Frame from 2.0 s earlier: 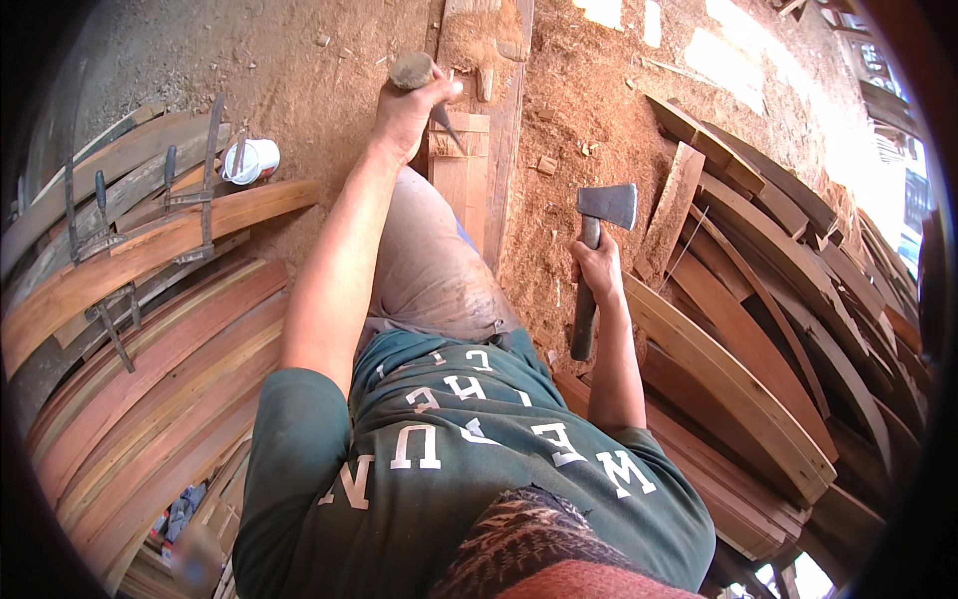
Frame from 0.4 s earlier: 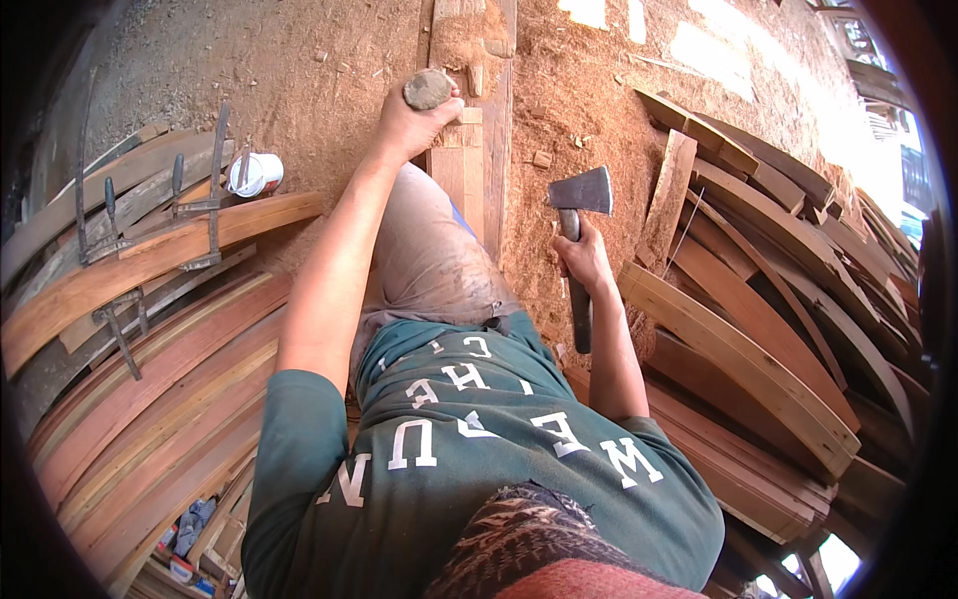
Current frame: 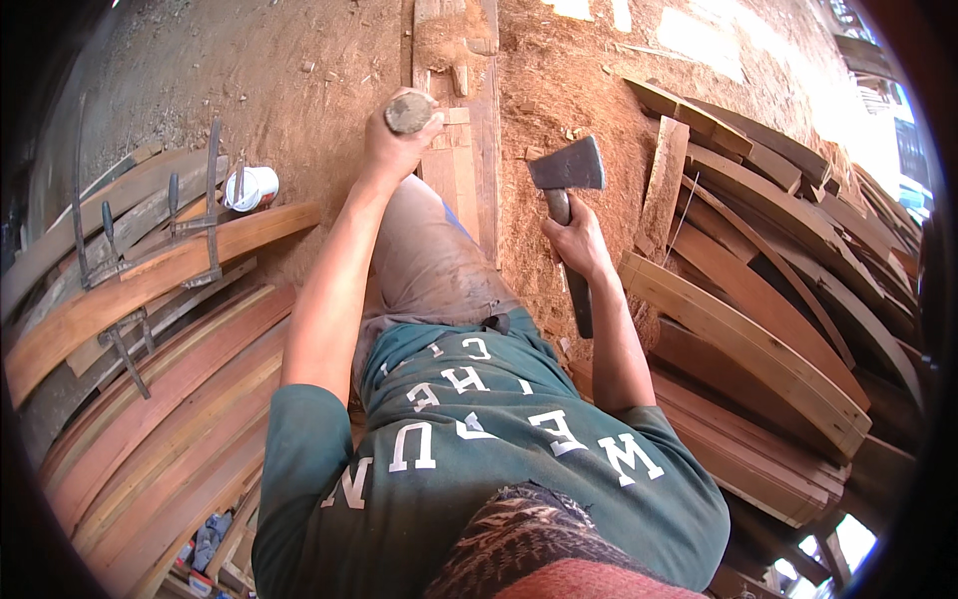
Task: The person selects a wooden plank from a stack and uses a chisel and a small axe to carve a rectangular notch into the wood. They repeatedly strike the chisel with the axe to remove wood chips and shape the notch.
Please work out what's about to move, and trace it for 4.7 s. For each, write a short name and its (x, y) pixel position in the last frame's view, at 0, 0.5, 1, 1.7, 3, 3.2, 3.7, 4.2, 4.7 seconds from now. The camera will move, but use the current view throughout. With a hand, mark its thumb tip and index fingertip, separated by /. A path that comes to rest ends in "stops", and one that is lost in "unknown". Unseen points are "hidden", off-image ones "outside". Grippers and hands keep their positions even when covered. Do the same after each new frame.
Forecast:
small axe with dark handle: (560, 198) (482, 127) (572, 193) (573, 204) (523, 349) (524, 340) (534, 338) (527, 318) (552, 327)
narrow chisel with wooden handle: (410, 115) (414, 118) (338, 121) (539, 264) (580, 343) stops
left hand: (440, 118)/(433, 108) (440, 124)/(432, 108) (374, 109)/(358, 105) (543, 264)/(575, 237) (405, 242)/(411, 208) (414, 237)/(421, 201) (394, 243)/(398, 208) (398, 242)/(406, 210) (425, 258)/(431, 226)
right hand: (550, 220)/(553, 209) (503, 164)/(504, 147) (561, 224)/(571, 200) (554, 220)/(547, 205) (502, 365)/(503, 363) (497, 352)/(501, 351) (514, 348)/(516, 345) (509, 322)/(511, 323) (540, 332)/(536, 335)

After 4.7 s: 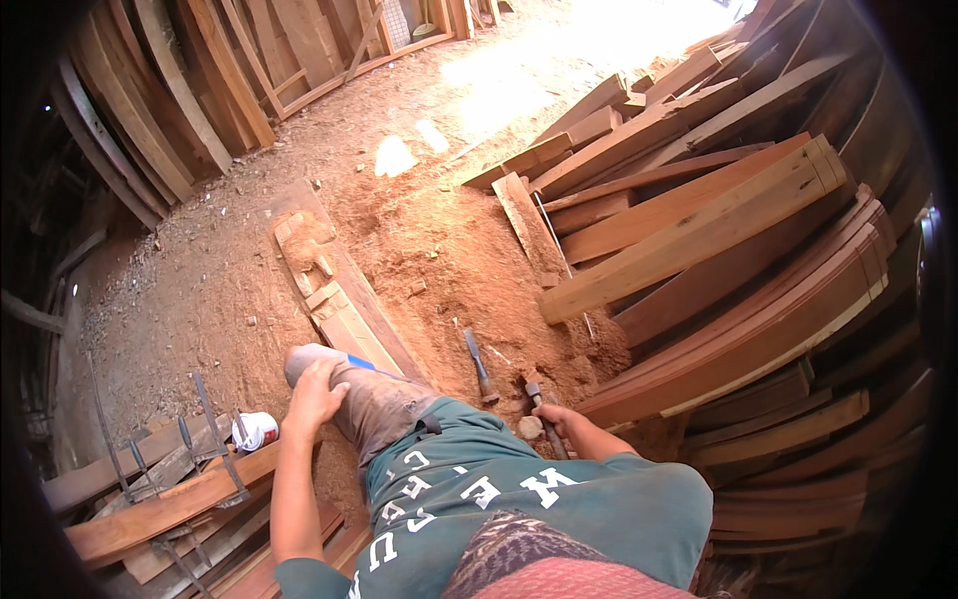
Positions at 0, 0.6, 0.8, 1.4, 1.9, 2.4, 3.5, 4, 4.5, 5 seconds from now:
small axe with dark handle: (537, 401) (456, 320) (423, 306) (426, 267) (415, 304) (395, 305) (397, 325) (404, 321) (383, 381) (378, 380)
wide chisel with frayed wooden handle: (531, 428) (465, 372) (433, 361) (339, 307) (265, 294) (249, 304) (236, 306) stops
left hand: (348, 386)/(341, 363) (437, 372)/(441, 332) (436, 355)/(431, 312) (363, 300)/(354, 289) (252, 274)/(244, 277) (232, 286)/(226, 291) (208, 292)/(204, 297) (208, 296)/(201, 297) (212, 282)/(201, 275) (216, 283)/(207, 281)
right hand: (530, 413)/(529, 417) (451, 339)/(452, 340) (416, 323)/(409, 325) (408, 295)/(417, 280) (383, 315)/(397, 315) (364, 320)/(384, 330) (374, 352)/(383, 347) (401, 355)/(413, 347) (399, 406)/(390, 391) (397, 407)/(385, 391)

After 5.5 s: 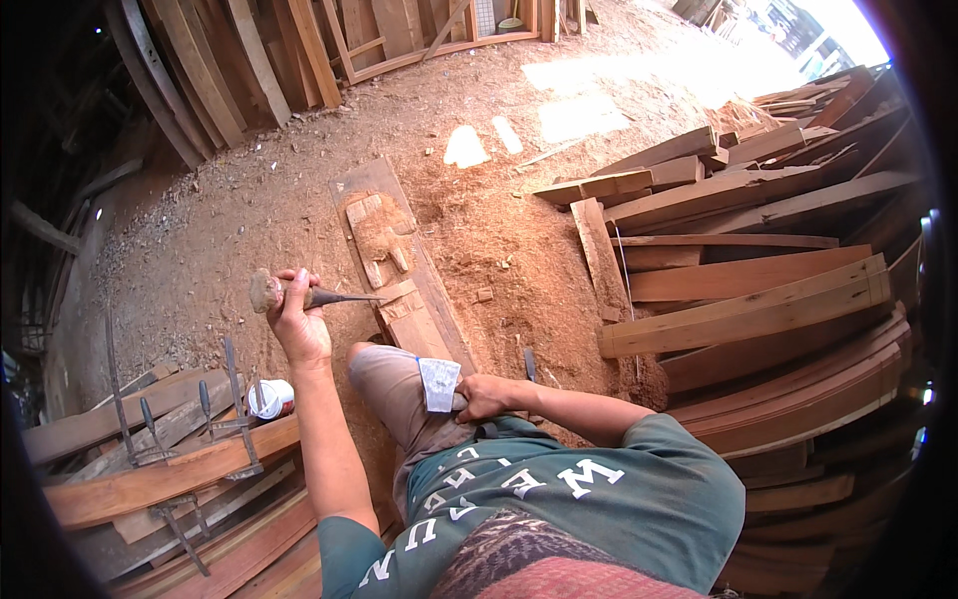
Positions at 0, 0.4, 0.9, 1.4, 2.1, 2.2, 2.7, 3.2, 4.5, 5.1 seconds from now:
small axe with dark handle: (445, 389) (444, 388) (444, 387) (443, 386) (444, 386) (443, 385) (464, 379) (493, 355) (489, 356) (489, 347)
wide chisel with frayed wooden handle: (313, 297) (314, 297) (317, 295) (319, 295) (321, 292) (322, 292) (324, 287) (358, 286) (374, 287) (386, 280)
left hand: (300, 276)/(287, 275) (302, 275)/(288, 274) (300, 269)/(293, 271) (307, 274)/(290, 266) (310, 269)/(297, 265) (309, 269)/(300, 265) (327, 262)/(311, 255) (373, 269)/(364, 264) (397, 286)/(391, 286) (411, 283)/(402, 282)
right hand: (461, 420)/(453, 403) (460, 420)/(447, 401) (458, 421)/(446, 400) (461, 421)/(446, 399) (462, 419)/(440, 398) (463, 419)/(443, 399) (467, 413)/(464, 396) (493, 379)/(498, 379) (488, 378)/(495, 377) (489, 372)/(494, 370)

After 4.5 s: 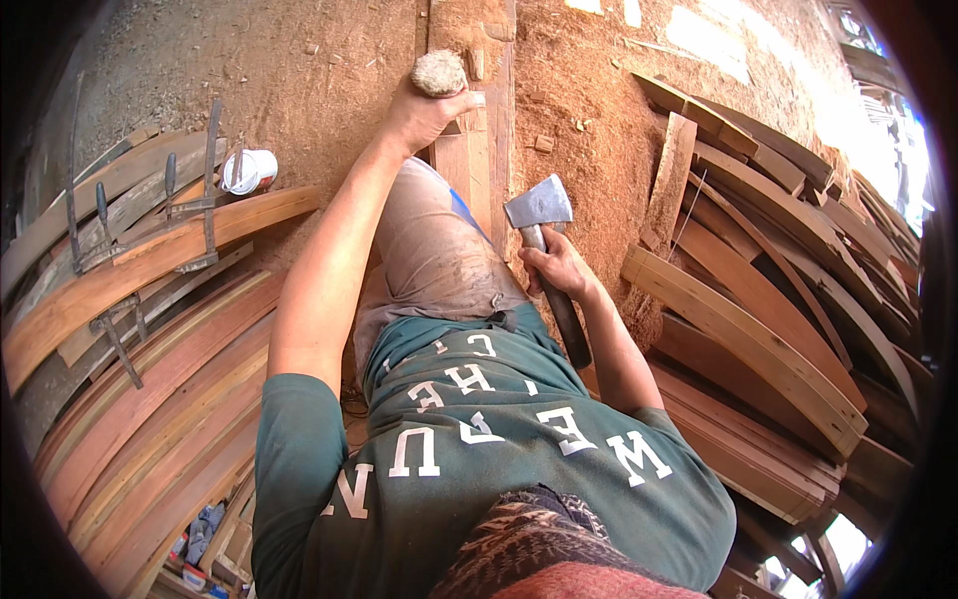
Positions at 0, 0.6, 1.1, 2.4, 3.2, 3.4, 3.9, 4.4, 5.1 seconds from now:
small axe with dark handle: (534, 225) (540, 216) (548, 192) (724, 90) (484, 49) (496, 131) (529, 225) (727, 146) (771, 149)
wide chisel with frayed wooden handle: (443, 85) (462, 83) (444, 79) (458, 74) (455, 81) (448, 137) (461, 188) (475, 178) (489, 142)
left hand: (476, 98)/(467, 93) (496, 102)/(482, 94) (474, 92)/(468, 90) (486, 96)/(477, 89) (483, 103)/(481, 96) (487, 141)/(484, 123) (492, 207)/(480, 188) (496, 186)/(484, 170) (507, 162)/(502, 135)
right hand: (522, 250)/(529, 252) (527, 245)/(532, 243) (534, 230)/(535, 220) (652, 136)/(671, 97) (520, 98)/(525, 89) (509, 173)/(511, 158) (508, 254)/(511, 221) (644, 168)/(668, 145) (652, 185)/(664, 177)

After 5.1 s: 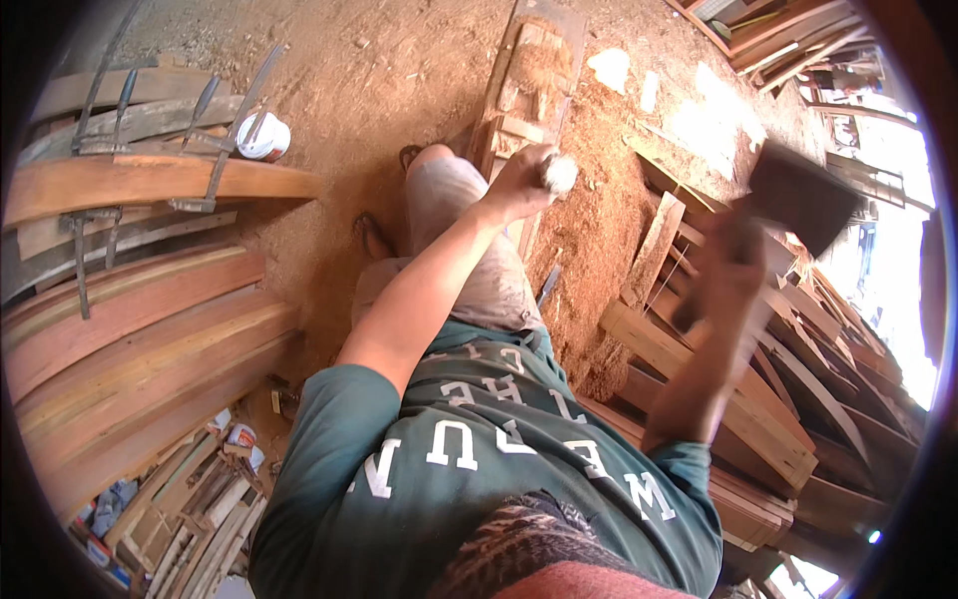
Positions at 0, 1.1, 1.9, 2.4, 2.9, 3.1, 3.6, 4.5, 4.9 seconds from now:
small axe with dark handle: (781, 210) (599, 206) (570, 215) (584, 235) (589, 230) (594, 227) (702, 181) (591, 219) (581, 223)
wide chisel with frayed wooden handle: (551, 172) (550, 185) (536, 185) (545, 101) (541, 114) (541, 114) (544, 122) (542, 178) (541, 179)
left hand: (561, 193)/(564, 170) (563, 193)/(565, 174) (558, 200)/(554, 187) (574, 129)/(556, 124) (569, 143)/(551, 132) (565, 144)/(551, 130) (564, 150)/(555, 141) (574, 204)/(566, 189) (571, 206)/(565, 188)
right hand: (708, 222)/(714, 218) (592, 226)/(594, 234) (570, 238)/(573, 228) (568, 262)/(576, 244) (572, 259)/(580, 239) (575, 256)/(583, 240) (650, 187)/(661, 193) (594, 239)/(596, 234) (585, 240)/(593, 249)

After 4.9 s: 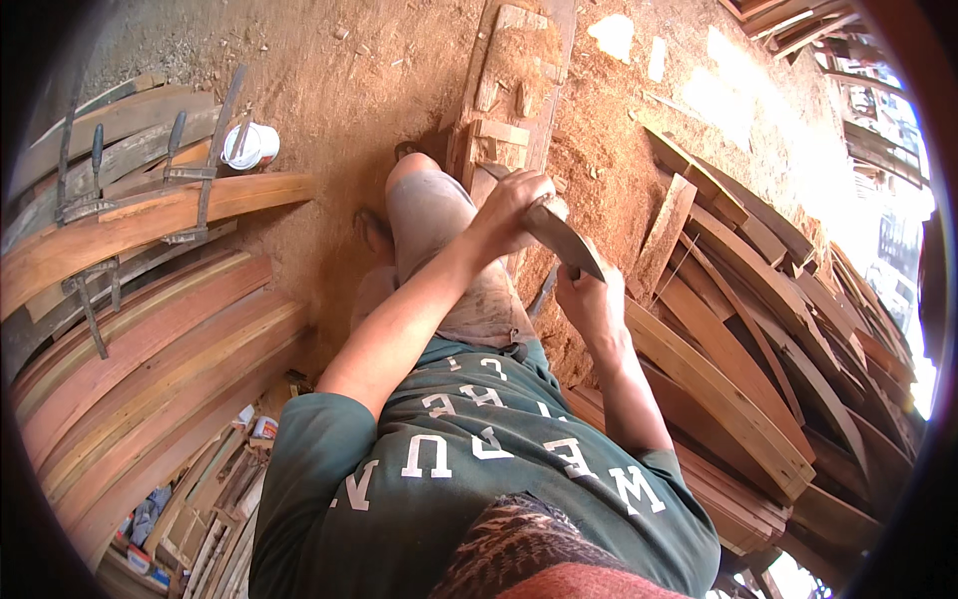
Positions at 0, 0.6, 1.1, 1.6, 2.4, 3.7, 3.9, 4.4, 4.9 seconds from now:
small axe with dark handle: (566, 244) (610, 189) (578, 199) (372, 335) (293, 369) (337, 426) (350, 432) (351, 444) (362, 474)
wide chisel with frayed wooden handle: (522, 193) (283, 207) (406, 393) (462, 457) (489, 441) (465, 512) (456, 504) stops
left hand: (558, 220)/(549, 202) (325, 187)/(313, 202) (360, 417)/(350, 415) (453, 448)/(448, 441) (470, 433)/(471, 437) (441, 508)/(448, 505) (436, 502)/(442, 497) stops
right hand: (571, 262)/(579, 273) (543, 156)/(554, 161) (513, 193)/(529, 199) (378, 342)/(363, 340) (307, 385)/(291, 385) (359, 421)/(345, 412) (377, 424)/(364, 418) (379, 433)/(366, 427) (397, 463)/(378, 456)

